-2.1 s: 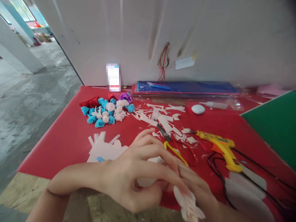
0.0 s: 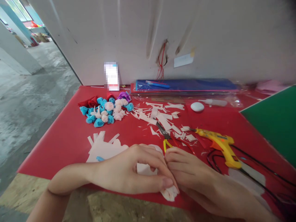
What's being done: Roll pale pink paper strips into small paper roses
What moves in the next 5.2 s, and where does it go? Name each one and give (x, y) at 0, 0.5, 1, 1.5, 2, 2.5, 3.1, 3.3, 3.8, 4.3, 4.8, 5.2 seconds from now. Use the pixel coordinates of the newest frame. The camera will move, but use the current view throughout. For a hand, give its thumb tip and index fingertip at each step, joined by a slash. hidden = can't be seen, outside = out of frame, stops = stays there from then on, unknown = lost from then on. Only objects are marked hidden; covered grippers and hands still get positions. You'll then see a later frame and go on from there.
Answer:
pale pink paper rose: (170, 192) (171, 189) (180, 169) (174, 154) (175, 152) (172, 168) (168, 173) (165, 174) (157, 174) (154, 175) (160, 179) (164, 178)
left hand: (171, 185)/(175, 189) (171, 174)/(179, 188) (165, 163)/(183, 166) (161, 152)/(178, 151) (159, 152)/(171, 147) (162, 159)/(174, 167) (166, 164)/(179, 178) (168, 164)/(177, 179) (165, 185)/(167, 182) (152, 184)/(158, 185) (168, 192)/(166, 184) (163, 163)/(169, 169)

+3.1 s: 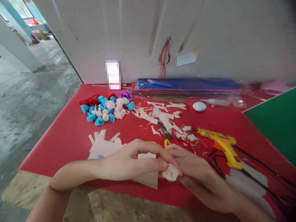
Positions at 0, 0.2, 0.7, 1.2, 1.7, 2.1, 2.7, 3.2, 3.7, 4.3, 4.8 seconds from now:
pale pink paper rose: (170, 173) (167, 173) (159, 173) (156, 174) (161, 178) (166, 177) (178, 164) (178, 160) (172, 154) (181, 149) (181, 144)
left hand: (169, 164)/(181, 178) (170, 163)/(179, 179) (167, 184)/(169, 182) (154, 183)/(160, 185) (170, 192)/(168, 184) (165, 162)/(171, 168) (164, 163)/(179, 163) (170, 168)/(186, 166) (168, 159)/(179, 155) (164, 147)/(159, 148) unknown
right hand: (177, 176)/(166, 184) (174, 177)/(170, 189) (172, 184)/(189, 212) (165, 180)/(186, 214) (175, 187)/(160, 182) (169, 173)/(163, 185) (173, 165)/(172, 183) (173, 170)/(180, 193) (163, 158)/(156, 171) (173, 153)/(161, 153) (173, 149)/(163, 152)

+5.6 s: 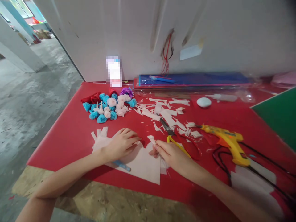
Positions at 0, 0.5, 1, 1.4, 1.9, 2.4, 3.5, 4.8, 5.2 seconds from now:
pale pink paper rose: (151, 139) (151, 142) (151, 142) (151, 142) (151, 142) (151, 142) (158, 133) (172, 167) (170, 164)
pale pink paper petal strip: hidden hidden hidden hidden hidden hidden (137, 137) (167, 149) (163, 144)
left hand: (137, 143)/(142, 142) (136, 145)/(140, 143) (136, 145)/(141, 142) (138, 146)/(142, 146) (138, 147)/(142, 147) (139, 144)/(138, 146) (135, 135)/(135, 133) (165, 158)/(173, 138) (162, 149)/(165, 149)
right hand: (154, 144)/(153, 153) (154, 147)/(151, 155) (154, 147)/(150, 153) (155, 148)/(150, 154) (153, 147)/(150, 154) (154, 148)/(150, 154) (159, 140)/(158, 150) (174, 160)/(162, 162) (171, 159)/(161, 161)

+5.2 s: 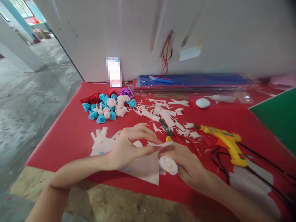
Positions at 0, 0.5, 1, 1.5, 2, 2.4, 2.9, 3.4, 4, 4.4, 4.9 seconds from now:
pale pink paper rose: (168, 165) (168, 160) (171, 157) (168, 156) (167, 155) (166, 155) (166, 153) (171, 143) (168, 152) (165, 153) (161, 149)
pale pink paper petal strip: (161, 144) (172, 148) (174, 148) (169, 146) (168, 147) (168, 147) (166, 145) (164, 140) (162, 148) (160, 148) (157, 145)
left hand: (160, 150)/(163, 150) (161, 156)/(178, 152) (166, 155)/(178, 151) (166, 157)/(171, 153) (166, 156)/(170, 152) (167, 158)/(168, 155) (164, 156)/(166, 157) (163, 150)/(168, 147) (166, 161)/(166, 152) (167, 161)/(164, 154) (165, 156)/(160, 151)
right hand: (169, 159)/(159, 161) (171, 155)/(163, 159) (170, 154)/(162, 161) (167, 152)/(160, 152) (166, 154)/(161, 150) (168, 153)/(164, 162) (164, 152)/(162, 165) (165, 149)/(162, 162) (160, 158)/(155, 169) (161, 158)/(158, 172) (162, 163)/(157, 171)

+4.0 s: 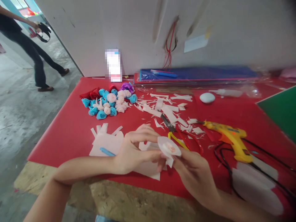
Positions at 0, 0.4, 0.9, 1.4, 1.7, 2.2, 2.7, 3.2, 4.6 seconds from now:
pale pink paper rose: (171, 148) (168, 149) (164, 145) (168, 158) (171, 167) (161, 162) (153, 160) stops
pale pink paper petal strip: (164, 144) (163, 144) (159, 141) (164, 152) (164, 159) (161, 154) (157, 154) (144, 160) (145, 159)
left hand: (169, 158)/(169, 148) (170, 158)/(167, 151) (167, 152)/(163, 147) (172, 165)/(166, 156) (173, 175)/(168, 168) (169, 170)/(166, 167) (164, 168)/(165, 168) (160, 169)/(161, 168) (162, 165)/(159, 164)
right hand: (162, 154)/(157, 165) (164, 154)/(160, 169) (165, 159)/(159, 167) (166, 159)/(169, 180) (171, 169)/(168, 186) (166, 167)/(168, 187) (164, 168)/(175, 191) (163, 165)/(171, 189) (174, 171)/(159, 163)

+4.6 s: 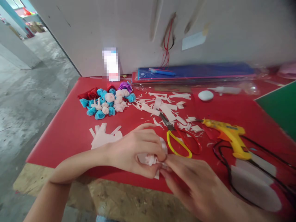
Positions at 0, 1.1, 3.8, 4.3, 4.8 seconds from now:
pale pink paper rose: (151, 160) (166, 147) (160, 161) (159, 167) hidden
left hand: (160, 164)/(157, 163) (157, 148)/(163, 153) unknown
right hand: (171, 169)/(157, 162) (156, 152)/(154, 168) (167, 169)/(167, 185) (177, 186)/(157, 179) (190, 197)/(159, 171)

